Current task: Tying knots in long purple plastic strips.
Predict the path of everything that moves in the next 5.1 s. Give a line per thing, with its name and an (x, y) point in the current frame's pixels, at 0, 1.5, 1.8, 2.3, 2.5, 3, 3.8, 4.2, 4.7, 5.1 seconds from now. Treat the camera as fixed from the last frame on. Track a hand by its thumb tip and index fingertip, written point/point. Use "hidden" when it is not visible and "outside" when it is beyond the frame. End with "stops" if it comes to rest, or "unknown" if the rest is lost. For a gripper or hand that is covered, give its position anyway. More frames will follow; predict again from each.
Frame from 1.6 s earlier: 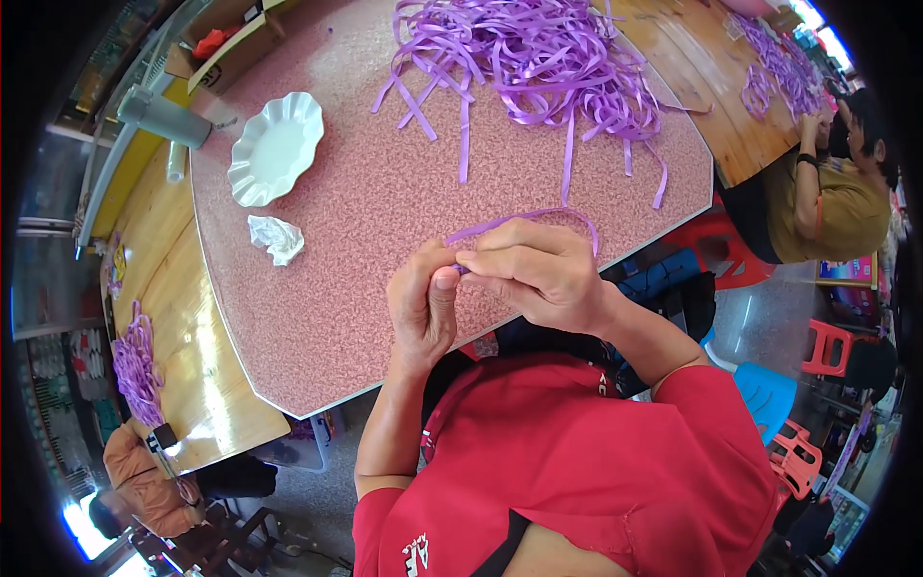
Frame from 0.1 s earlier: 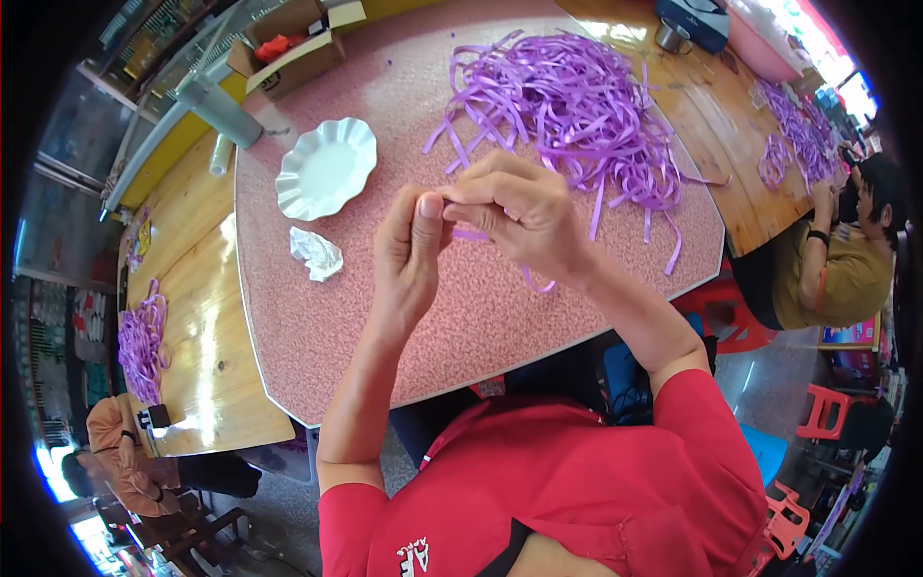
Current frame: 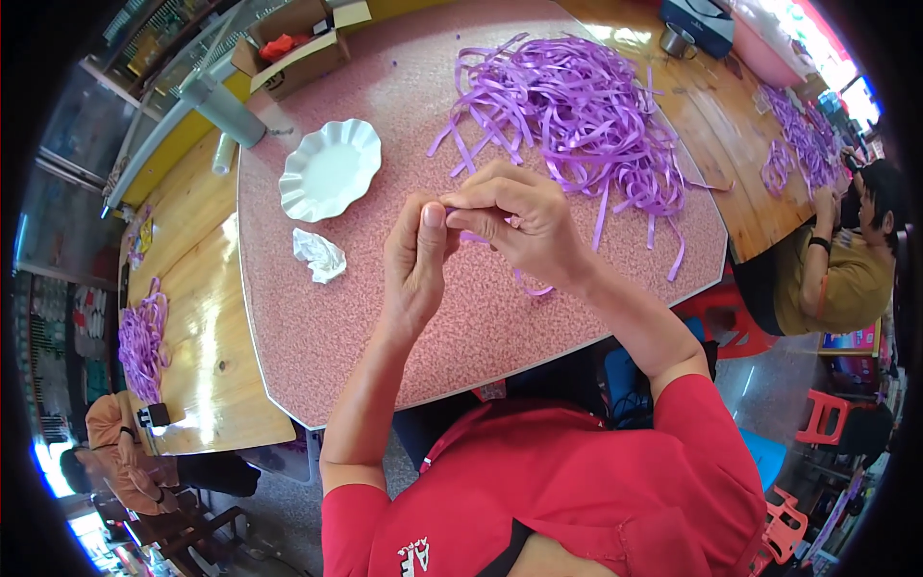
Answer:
purple ribbon strip: (528, 286) (482, 188) (488, 192) (495, 186) (492, 189) (477, 182) (500, 235) (491, 230) (548, 245) (471, 246)
left hand: (430, 207)/(457, 216) (448, 230)/(461, 233) (450, 235)/(461, 239) (442, 224)/(463, 230) (443, 224)/(456, 227) (466, 233)/(451, 223) (465, 230)/(458, 220) (464, 230)/(456, 220) (447, 239)/(441, 236) (378, 314)/(370, 293)
right hand: (455, 221)/(450, 206) (467, 233)/(463, 215) (466, 243)/(466, 228) (467, 230)/(463, 216) (469, 230)/(464, 213) (478, 220)/(474, 208) (479, 220)/(473, 212) (481, 218)/(474, 214) (469, 227)/(463, 219) (580, 154)/(579, 146)

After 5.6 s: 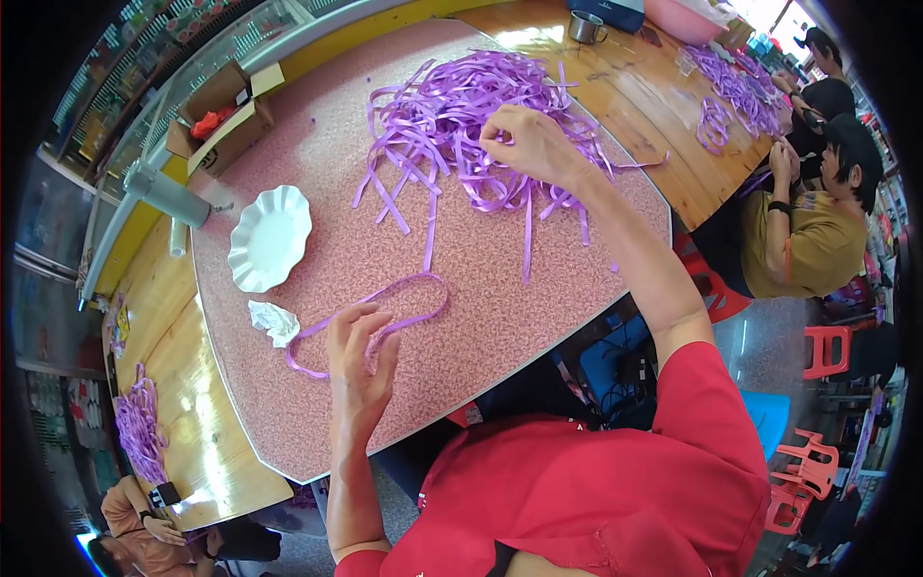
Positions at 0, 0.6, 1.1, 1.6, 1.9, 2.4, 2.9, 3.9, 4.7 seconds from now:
purple ribbon strip: (493, 144) (499, 203) (401, 243) (424, 209) (493, 216) (500, 244) (491, 241) (474, 253) (476, 251)
left hand: (395, 341)/(385, 318) (413, 296)/(408, 290) (299, 254)/(271, 246) (372, 257)/(390, 273) (407, 279)/(407, 286) (423, 318)/(430, 325) (421, 354)/(414, 349) (411, 331)/(410, 329) (413, 326)/(410, 317)
right hand: (488, 144)/(494, 139) (432, 287)/(421, 275) (409, 246)/(404, 242) (413, 268)/(403, 262) (424, 285)/(419, 275) (444, 322)/(438, 315) (441, 316)/(433, 306) (433, 321)/(426, 314) (430, 322)/(426, 316)

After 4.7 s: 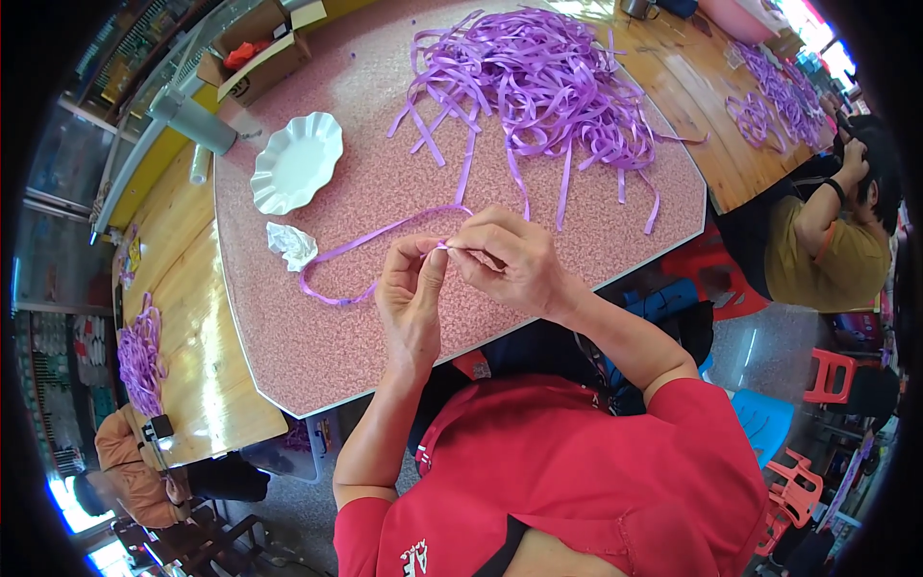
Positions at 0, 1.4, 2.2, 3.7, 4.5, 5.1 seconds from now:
left hand: (441, 253)/(440, 243) (450, 248)/(441, 245) (455, 252)/(448, 249) (465, 260)/(457, 254) (475, 275)/(473, 254) (447, 310)/(444, 297)
right hand: (460, 251)/(458, 242) (475, 243)/(469, 234) (478, 249)/(468, 240) (480, 253)/(478, 247) (488, 266)/(489, 261) (513, 285)/(518, 283)

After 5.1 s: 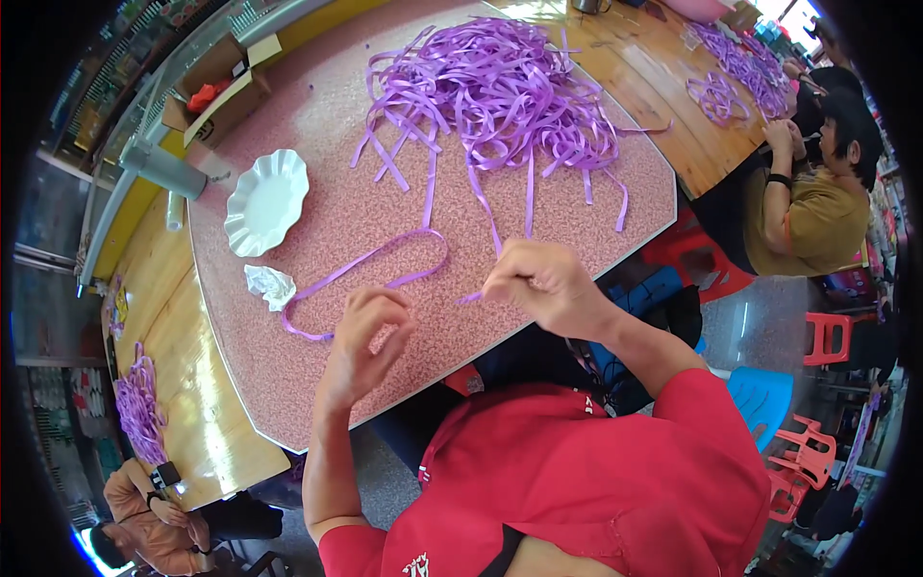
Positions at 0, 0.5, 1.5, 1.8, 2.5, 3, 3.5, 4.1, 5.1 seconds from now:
purple ribbon strip: (487, 213) (491, 207) (556, 234) (547, 238) (552, 240) (557, 235) stops
left hand: (425, 335)/(420, 323) (446, 221)/(447, 206) (401, 305)/(405, 298) (380, 307)/(386, 306) (391, 278)/(418, 307) (400, 282)/(412, 289) (408, 300)/(407, 299) (412, 289)/(400, 286) (422, 297)/(409, 292)
right hand: (484, 304)/(490, 302) (738, 181)/(717, 190) (415, 304)/(390, 282) (410, 300)/(392, 283) (423, 295)/(415, 288) (426, 290)/(425, 283) (432, 267)/(420, 262) (427, 264)/(424, 268) (421, 271)/(418, 281)

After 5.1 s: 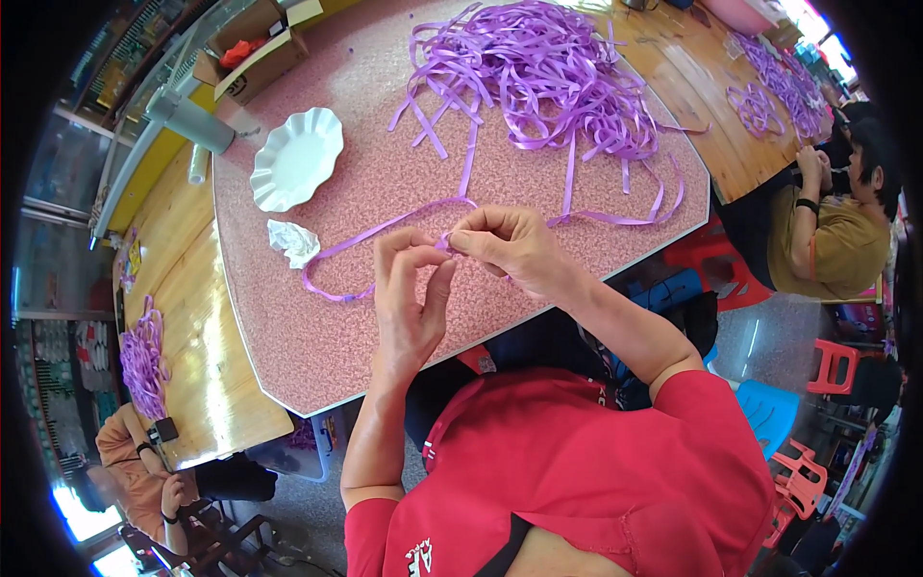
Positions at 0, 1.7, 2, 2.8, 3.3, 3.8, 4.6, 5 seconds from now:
left hand: (455, 264)/(443, 257) (441, 248)/(437, 235) (452, 250)/(436, 238) (456, 244)/(454, 243) (452, 244)/(444, 224) (453, 242)/(443, 236) (451, 237)/(448, 235) (446, 239)/(442, 223)
right hand: (457, 238)/(452, 248) (462, 227)/(455, 240) (461, 229)/(453, 241) (471, 225)/(469, 240) (470, 220)/(465, 235) (460, 225)/(456, 231) (472, 214)/(472, 236) (471, 214)/(461, 231)

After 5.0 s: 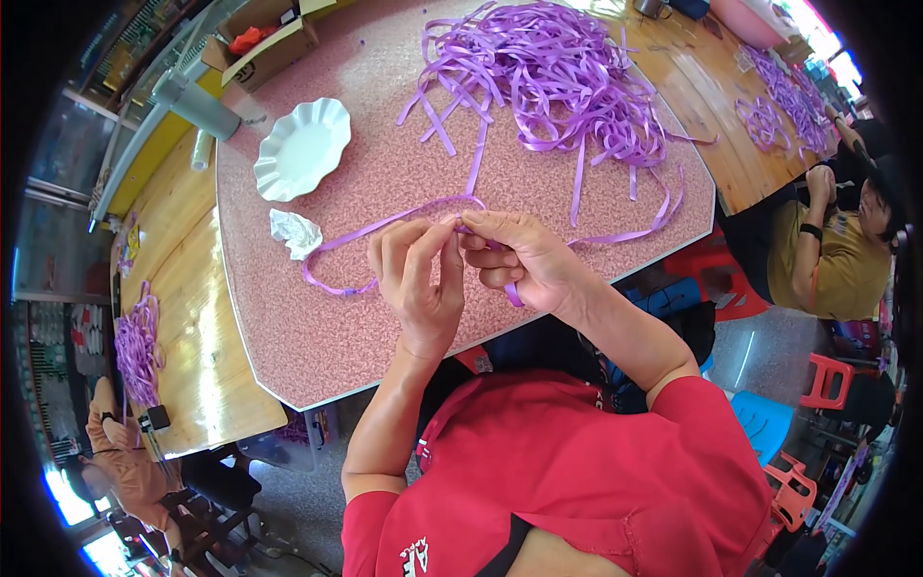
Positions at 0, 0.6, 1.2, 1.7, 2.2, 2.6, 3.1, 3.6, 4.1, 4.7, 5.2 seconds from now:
left hand: (452, 237)/(449, 220) (447, 237)/(446, 234) (449, 237)/(448, 233) (454, 235)/(444, 216) (454, 239)/(441, 230) (461, 246)/(449, 238) (465, 251)/(453, 245) (465, 251)/(452, 248) (465, 253)/(457, 250) (476, 276)/(472, 258) (429, 341)/(418, 346)
right hand: (478, 212)/(467, 229) (470, 222)/(458, 232) (469, 228)/(464, 226) (476, 212)/(464, 227) (475, 222)/(462, 227) (479, 241)/(471, 233) (477, 247)/(471, 239) (477, 244)/(468, 237) (479, 248)/(471, 242) (487, 265)/(488, 253) (457, 320)/(463, 314)

